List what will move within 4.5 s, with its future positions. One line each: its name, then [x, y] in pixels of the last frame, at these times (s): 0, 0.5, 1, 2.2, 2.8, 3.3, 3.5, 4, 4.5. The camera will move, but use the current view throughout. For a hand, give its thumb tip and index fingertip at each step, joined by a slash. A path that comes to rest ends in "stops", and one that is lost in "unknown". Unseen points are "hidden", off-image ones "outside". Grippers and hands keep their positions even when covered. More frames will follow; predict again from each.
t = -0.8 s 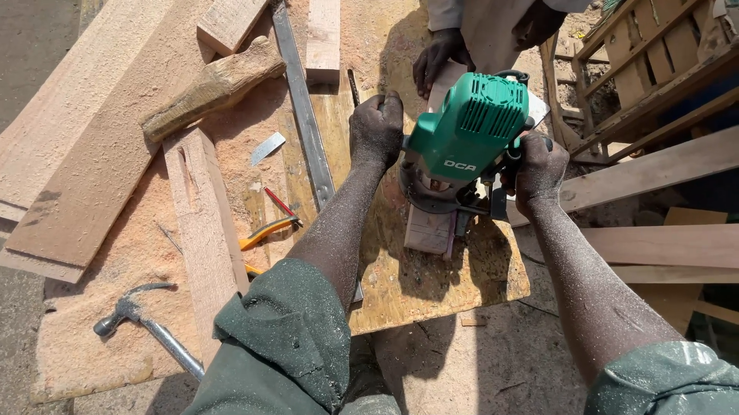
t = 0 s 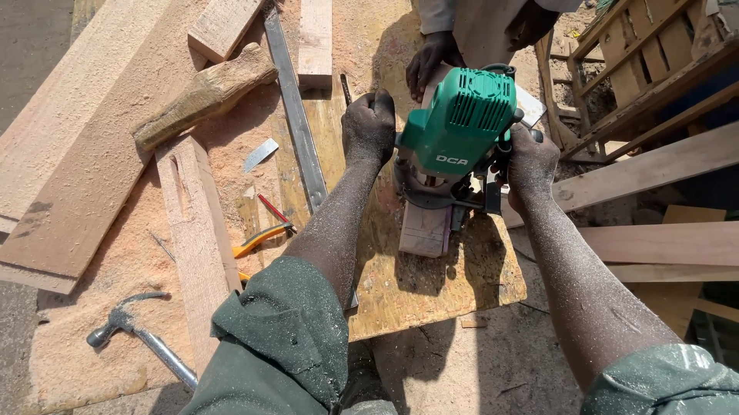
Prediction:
right hand: [507, 129]/[506, 147] [509, 127]/[508, 143] [484, 199]/[487, 213] [568, 39]/[556, 53] [528, 115]/[525, 120] [523, 108]/[517, 111] [518, 112]/[511, 122] [525, 109]/[515, 124] [532, 113]/[515, 137]

